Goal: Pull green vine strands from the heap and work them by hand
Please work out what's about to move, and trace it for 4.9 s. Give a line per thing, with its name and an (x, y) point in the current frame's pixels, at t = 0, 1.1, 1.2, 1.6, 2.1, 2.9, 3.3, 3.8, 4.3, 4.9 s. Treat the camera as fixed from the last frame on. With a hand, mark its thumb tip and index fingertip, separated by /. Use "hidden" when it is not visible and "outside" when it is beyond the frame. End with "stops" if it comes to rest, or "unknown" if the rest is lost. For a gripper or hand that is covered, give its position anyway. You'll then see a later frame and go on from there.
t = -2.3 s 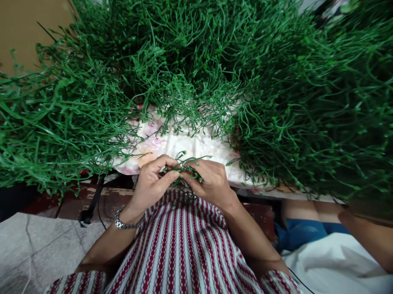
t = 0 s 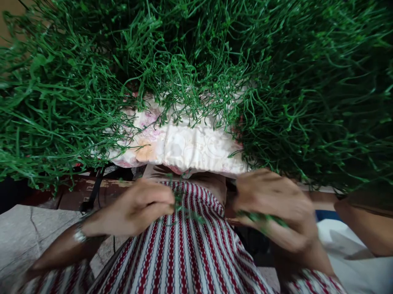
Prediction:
bunch of green vine strands: (261, 218) (193, 163) (193, 164) (186, 169) (191, 163) (187, 169) (186, 187) (217, 179) hidden hidden
long branching green vine strand: (177, 204) (182, 152) (180, 152) (175, 147) (171, 135) (173, 142) (165, 133) (164, 134) (175, 141) (179, 122)
left hand: (167, 202)/(160, 217) (184, 155)/(180, 163) (182, 155)/(177, 164) (180, 150)/(175, 159) (178, 137)/(172, 148) (177, 149)/(172, 158) (168, 129)/(160, 142) (172, 137)/(166, 147) (181, 149)/(175, 159) (187, 134)/(175, 147)
right hand: (238, 204)/(233, 213) (182, 169)/(183, 164) (181, 168)/(183, 167) (180, 166)/(184, 173) (186, 160)/(183, 160) (175, 173)/(181, 178) (175, 189)/(174, 195) (201, 173)/(200, 175) unknown

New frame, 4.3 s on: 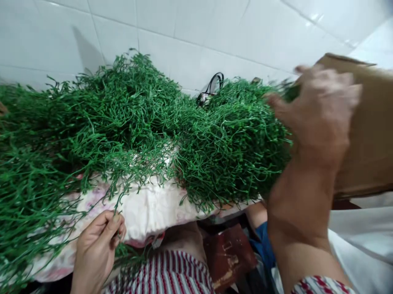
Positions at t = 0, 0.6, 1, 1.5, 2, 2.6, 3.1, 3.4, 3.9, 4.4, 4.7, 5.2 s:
long branching green vine strand: (117, 208) (112, 196) (80, 194) (88, 194) (118, 209) (124, 215) (130, 221) (137, 222) (138, 228) (141, 229) (142, 229) (141, 241)
small bunch of green vine sprigs: hidden hidden (124, 232) (137, 223) (149, 219) (143, 211) (141, 224) (151, 225) (150, 228) (152, 228) (149, 230) (147, 243)
left hand: (122, 215)/(118, 227) (119, 204)/(110, 218) (83, 190)/(93, 207) (95, 195)/(102, 211) (114, 208)/(114, 198) (136, 224)/(136, 221) (131, 228)/(134, 234) (135, 232)/(141, 228) (139, 236)/(142, 238) (139, 236)/(142, 239) (139, 238)/(140, 245) (135, 248)/(135, 256)
right hand: (261, 109)/(265, 91) (167, 218)/(157, 202) (131, 245)/(126, 241) (138, 233)/(144, 241) (152, 225)/(155, 235) (133, 238)/(137, 244) (144, 236)/(145, 223) (144, 230)/(144, 226) (144, 237)/(144, 233) (144, 233)/(143, 231) (149, 231)/(146, 233) (147, 246)/(143, 245)

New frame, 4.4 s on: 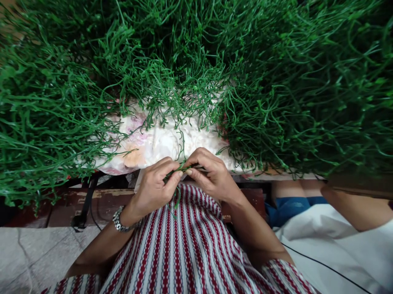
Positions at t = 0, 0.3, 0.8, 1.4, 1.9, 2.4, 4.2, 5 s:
long branching green vine strand: (182, 166) (182, 167) (182, 176) (182, 184) (179, 180) (179, 177) (176, 182) (176, 157)
small bunch of green vine sprigs: (193, 168) (190, 169) (187, 179) (186, 189) (184, 185) (183, 182) hidden (184, 165)
left hand: (180, 171)/(182, 175) (179, 172)/(179, 178) (176, 179)/(175, 186) (178, 185)/(174, 196) (177, 182)/(173, 191) (172, 183)/(168, 191) (167, 192)/(148, 202) (179, 159)/(180, 161)
right hand: (186, 170)/(185, 168) (189, 170)/(187, 171) (188, 182)/(183, 180) (181, 190)/(188, 194) (180, 195)/(182, 192) (183, 182)/(179, 183) (207, 184)/(205, 191) (179, 167)/(178, 161)

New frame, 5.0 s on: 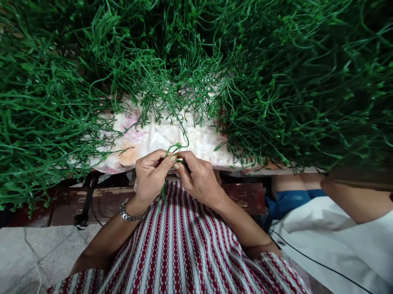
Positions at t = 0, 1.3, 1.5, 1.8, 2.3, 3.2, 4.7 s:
long branching green vine strand: (173, 154) (167, 149) (166, 149) (167, 150) (167, 151) (167, 148) (176, 146)
small bunch of green vine sprigs: (181, 162) (168, 180) (167, 180) (167, 181) (168, 183) (167, 171) (183, 166)
left hand: (175, 156)/(176, 158) (173, 149)/(165, 153) (172, 151)/(165, 153) (172, 153)/(166, 154) (172, 151)/(166, 154) (175, 147)/(168, 150) (178, 148)/(178, 150)
right hand: (176, 164)/(175, 158) (168, 165)/(173, 173) (169, 166)/(172, 175) (169, 168)/(172, 176) (169, 169)/(175, 181) (166, 171)/(172, 162) (182, 161)/(184, 169)

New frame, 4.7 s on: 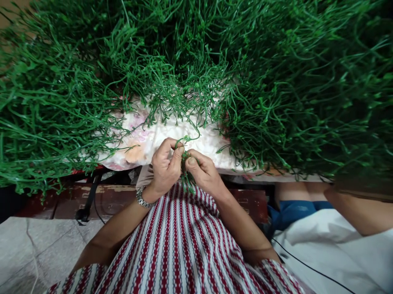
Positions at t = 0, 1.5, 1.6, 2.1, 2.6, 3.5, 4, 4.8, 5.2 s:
small bunch of green vine sprigs: (186, 164) (182, 171) (182, 172) (193, 165) (195, 161) (193, 162) (189, 159) (208, 155) (202, 147)
left hand: (182, 147)/(182, 150) (186, 145)/(177, 147) (186, 145)/(176, 148) (185, 144)/(183, 143) (190, 150)/(184, 151) (190, 150)/(184, 157) (188, 146)/(180, 155) (180, 137)/(177, 144) (186, 138)/(182, 143)
right hand: (185, 159)/(187, 168) (180, 173)/(182, 182) (180, 174)/(183, 183) (188, 166)/(188, 176) (189, 163)/(188, 168) (187, 160)/(187, 161) (185, 159)/(191, 167) (201, 156)/(199, 160) (196, 146)/(193, 148)

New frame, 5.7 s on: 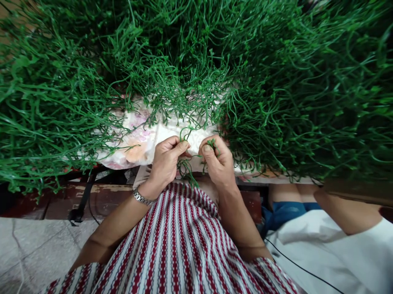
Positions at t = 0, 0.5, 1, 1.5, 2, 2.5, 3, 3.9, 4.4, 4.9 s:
long branching green vine strand: (184, 146) (189, 149) (181, 154) (183, 158) (184, 163) (183, 173) (178, 149) (170, 149) (173, 150) (168, 149)
small bunch of green vine sprigs: (210, 145) (196, 164) (207, 155) (195, 165) (190, 171) (205, 178) (193, 160) (190, 166) (188, 166) (185, 167)
left hand: (191, 141)/(185, 148) (191, 146)/(191, 144) (181, 161)/(178, 163) (179, 164)/(178, 165) (182, 171)/(175, 178) (181, 186)/(174, 190) (182, 155)/(178, 163) (179, 157)/(179, 156) (182, 156)/(184, 156) (178, 152)/(178, 158)
right hand: (205, 144)/(202, 150) (190, 165)/(192, 168) (195, 155)/(193, 161) (185, 168)/(183, 168) (184, 174)/(189, 175) (193, 194)/(193, 194) (185, 161)/(183, 166) (181, 167)/(182, 171) (177, 167)/(183, 171) (177, 167)/(177, 167)

